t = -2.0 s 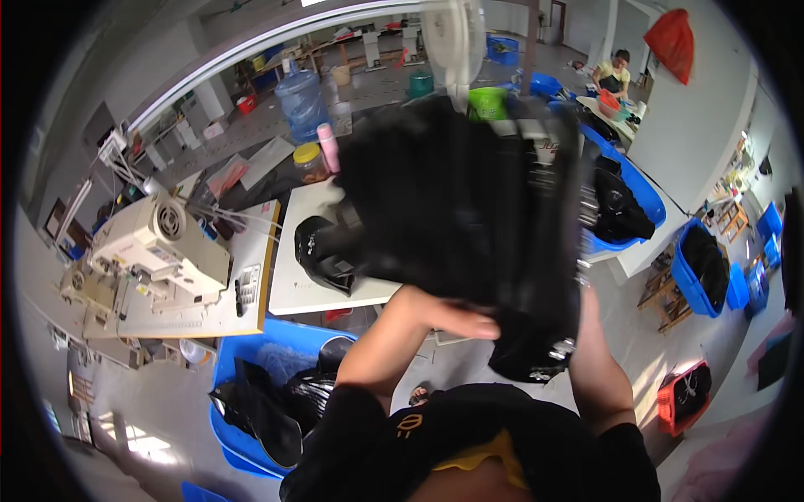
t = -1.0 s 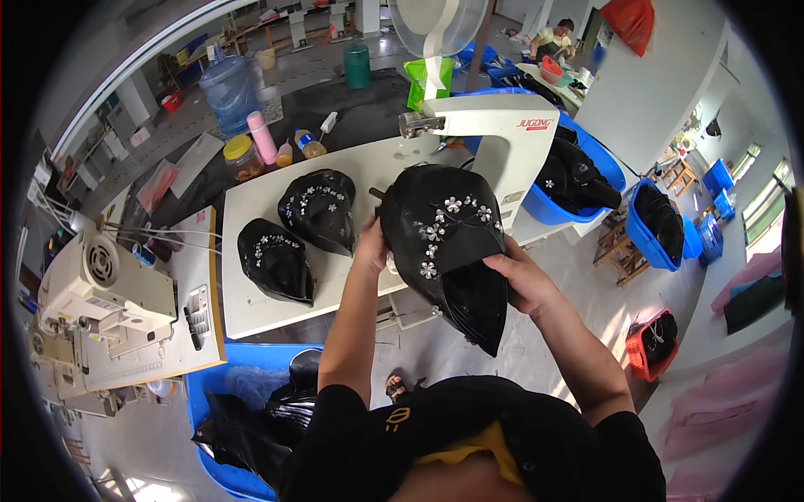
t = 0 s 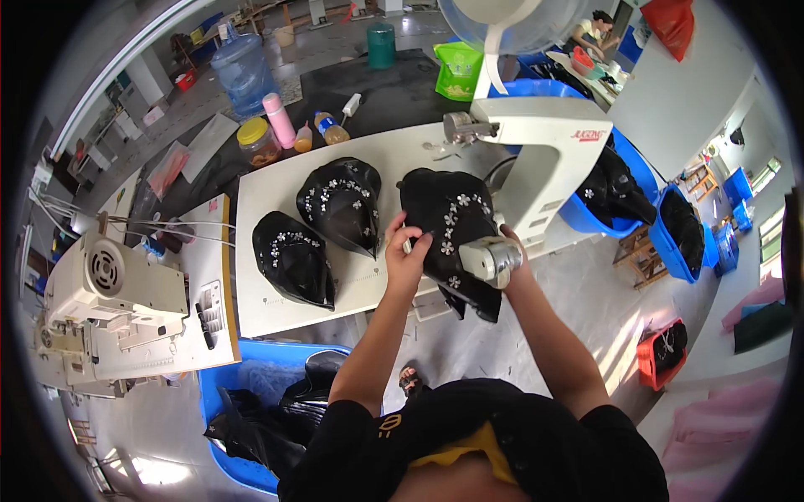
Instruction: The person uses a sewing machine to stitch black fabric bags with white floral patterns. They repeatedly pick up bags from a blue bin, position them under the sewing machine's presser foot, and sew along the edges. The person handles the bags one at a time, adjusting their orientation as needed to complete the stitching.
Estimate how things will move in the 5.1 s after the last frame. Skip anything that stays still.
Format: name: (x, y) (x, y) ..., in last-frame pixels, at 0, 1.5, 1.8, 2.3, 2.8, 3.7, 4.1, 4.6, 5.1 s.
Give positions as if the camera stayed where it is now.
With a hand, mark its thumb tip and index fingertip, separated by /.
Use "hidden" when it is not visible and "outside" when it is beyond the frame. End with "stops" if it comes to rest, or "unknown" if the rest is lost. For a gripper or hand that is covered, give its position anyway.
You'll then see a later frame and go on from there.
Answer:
small stack of black floral pieces: (291, 257) (428, 252) (478, 227) (443, 211) hidden hidden hidden hidden hidden
small stack of black floral pieces: (340, 203) (340, 203) (340, 203) (340, 203) (340, 203) (351, 246) (451, 294) (497, 243) (463, 214)
left hand: (427, 236)/(420, 227) (500, 342)/(486, 325) (521, 302)/(521, 279) (472, 268)/(446, 225) (383, 234)/(352, 226) (335, 255)/(311, 232) (486, 355)/(401, 378) (513, 293)/(515, 261) (493, 290)/(446, 229)
right hand: (493, 238)/(486, 227) (506, 312)/(503, 308) (542, 294)/(540, 282) (469, 216)/(484, 193) (492, 216)/(491, 200) (499, 224)/(501, 214) (532, 246)/(519, 246) (537, 257)/(535, 234) (467, 209)/(464, 206)

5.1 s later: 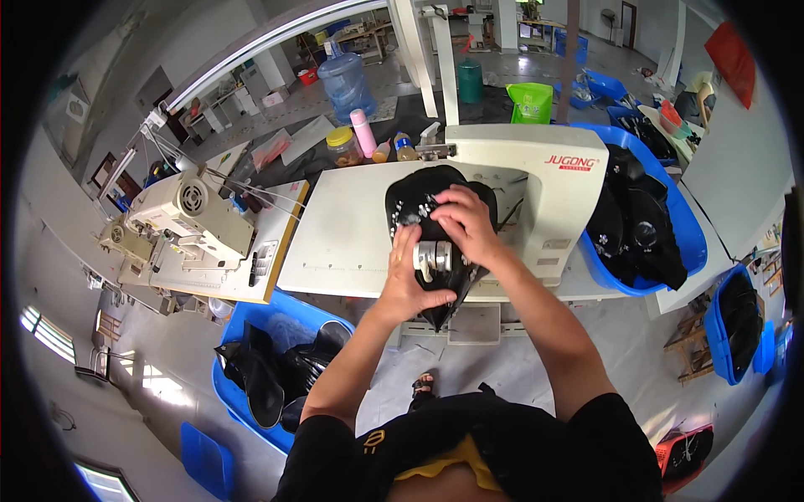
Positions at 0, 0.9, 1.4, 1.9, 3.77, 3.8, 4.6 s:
large stack of black floral pieces: hidden (437, 215) (426, 204) (425, 186) (415, 166) stops
black floral fabric piece: hidden hidden hidden hidden (435, 197) (436, 192) (413, 114)
left hand: (452, 296)/(417, 228) (447, 213)/(427, 180) (447, 229)/(448, 218) (445, 237)/(451, 227) (428, 195)/(422, 186) (426, 190)/(420, 180) (405, 102)/(394, 94)
right hand: (442, 217)/(438, 214) (448, 238)/(450, 220) (469, 226)/(468, 216) (459, 230)/(460, 217) (479, 201)/(482, 200) (483, 196)/(483, 198) (494, 165)/(495, 159)

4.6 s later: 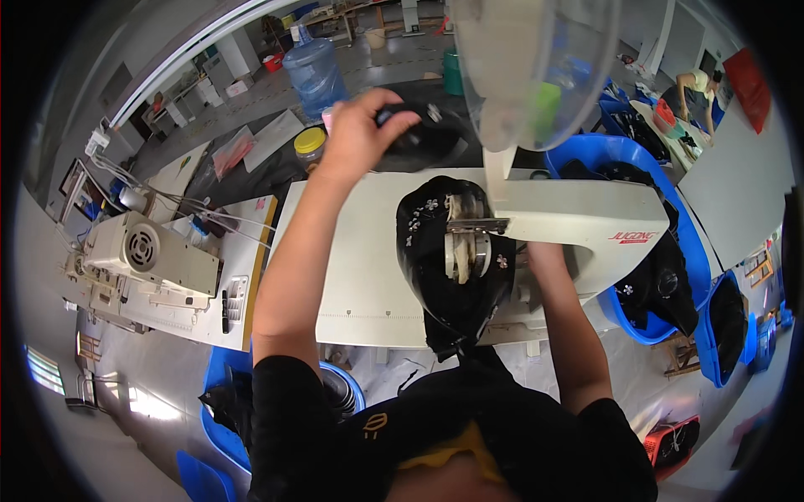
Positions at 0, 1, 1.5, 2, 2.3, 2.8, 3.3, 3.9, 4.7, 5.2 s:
black floral fabric piece: (425, 136) (325, 253) (325, 253) (325, 253) (325, 253) (325, 253) (325, 253) hidden hidden hidden
black floral fabric piece: hidden (476, 315) (478, 309) (491, 296) (486, 303) (474, 273) (441, 159) (316, 255) (325, 258) (325, 258)
black floral fabric piece: hidden hidden hidden hidden hidden hidden hidden hidden (469, 270) (386, 170)
left hand: (415, 120)/(398, 107) (457, 338)/(458, 333) (458, 308)/(441, 301) (458, 307)/(444, 293) (453, 337)/(444, 318) (433, 248)/(429, 232) (440, 147)/(432, 139) (334, 294)/(333, 286) (441, 233)/(438, 212) (347, 159)/(359, 145)
right hand: (521, 203)/(521, 193) (507, 326)/(510, 312) (504, 313)/(511, 290) (523, 284)/(536, 285) (506, 304)/(523, 299) (520, 253)/(522, 231) (517, 177)/(518, 167) (511, 283)/(512, 251) (518, 236)/(516, 221) (531, 234)/(526, 225)

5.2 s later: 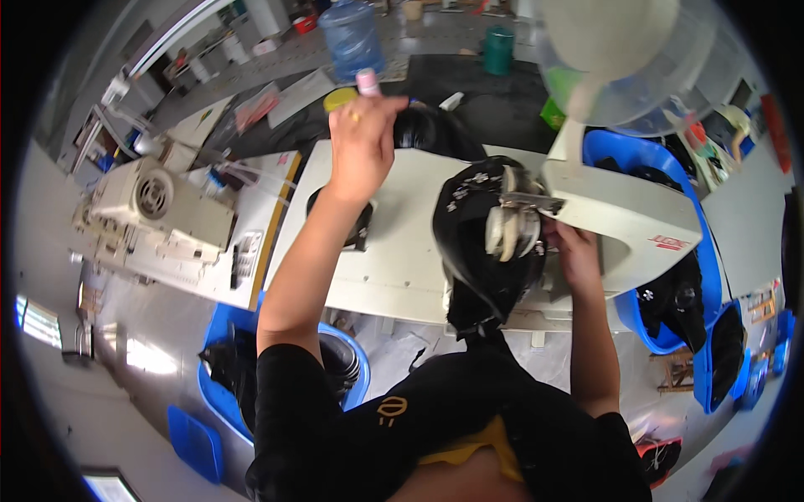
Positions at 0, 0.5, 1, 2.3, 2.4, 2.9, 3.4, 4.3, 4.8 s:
black floral fabric piece: (433, 132) (361, 227) (332, 223) (330, 191) (340, 207) (358, 201) (358, 201) hidden hidden
black floral fabric piece: hidden hidden hidden hidden hidden (521, 279) (519, 255) (334, 183) (355, 211)
left hand: (388, 116)/(404, 103) (368, 265)/(360, 256) (350, 260)/(344, 264) (366, 231)/(356, 208) (365, 245)/(356, 215) (491, 315)/(501, 296) (477, 219)/(476, 201) (359, 203)/(354, 198) (420, 248)/(416, 229)
right hand: (561, 221)/(556, 211) (554, 268)/(550, 266) (557, 275)/(553, 273) (556, 269)/(553, 267) (561, 270)/(561, 264) (529, 300)/(533, 278) (543, 242)/(536, 221) (569, 234)/(562, 226) (524, 292)/(525, 272)

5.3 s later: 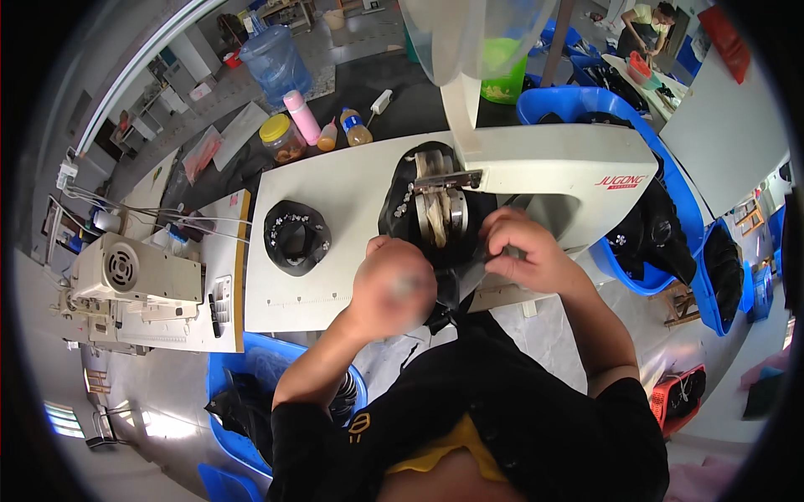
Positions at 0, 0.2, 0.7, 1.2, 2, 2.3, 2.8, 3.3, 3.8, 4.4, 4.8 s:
black floral fabric piece: (459, 279) (451, 246) (357, 133) (303, 251) (309, 239) (294, 230) stops
black floral fabric piece: hidden hidden hidden hidden hidden hidden hidden (450, 264) (457, 275) (449, 230) (452, 224)
left hand: (428, 287)/(425, 272) (411, 227)/(397, 206) (345, 128)/(352, 103) (317, 281)/(306, 253) (308, 245)/(282, 238) (296, 226)/(286, 219) (269, 247)/(260, 258) (439, 284)/(439, 265) (441, 298)/(433, 286) (394, 201)/(383, 198) (421, 234)/(402, 226)
right hand: (491, 263)/(495, 252) (497, 211)/(492, 194) (509, 140)/(495, 132) (511, 232)/(508, 229) (510, 243)/(507, 244) (514, 241)/(512, 239) (518, 231)/(518, 220) (480, 277)/(478, 258) (474, 285)/(482, 268) (489, 196)/(476, 184) (487, 200)/(473, 182)

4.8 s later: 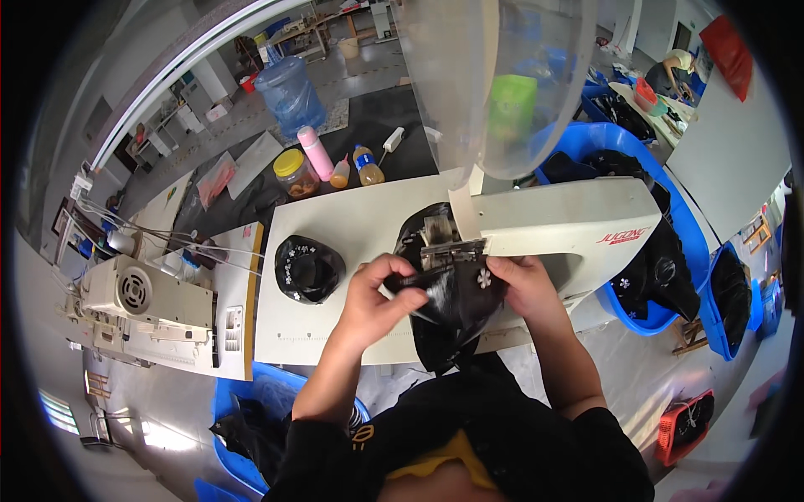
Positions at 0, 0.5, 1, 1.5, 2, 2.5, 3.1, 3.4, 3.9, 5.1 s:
black floral fabric piece: (455, 291) (410, 260) (321, 218) (307, 267) (305, 275) (305, 275) (305, 275) (305, 275) (305, 275) hidden
black floral fabric piece: hidden hidden hidden hidden (457, 321) (462, 323) (457, 319) (451, 296) (414, 226) (304, 265)
left hand: (427, 290)/(409, 281) (401, 220)/(405, 232) (344, 188)/(329, 174) (345, 291)/(338, 278) (444, 327)/(442, 307) (448, 335)/(441, 326) (432, 306)/(421, 301) (426, 273)/(418, 274) (428, 193)/(426, 194) (345, 294)/(327, 270)
right hand: (491, 256)/(479, 237) (498, 207)/(484, 198) (480, 185)/(459, 179) (514, 278)/(512, 271) (478, 322)/(480, 307) (484, 326)/(492, 308) (486, 305)/(493, 300) (492, 261)/(480, 257) (498, 193)/(488, 182) (490, 304)/(487, 280)

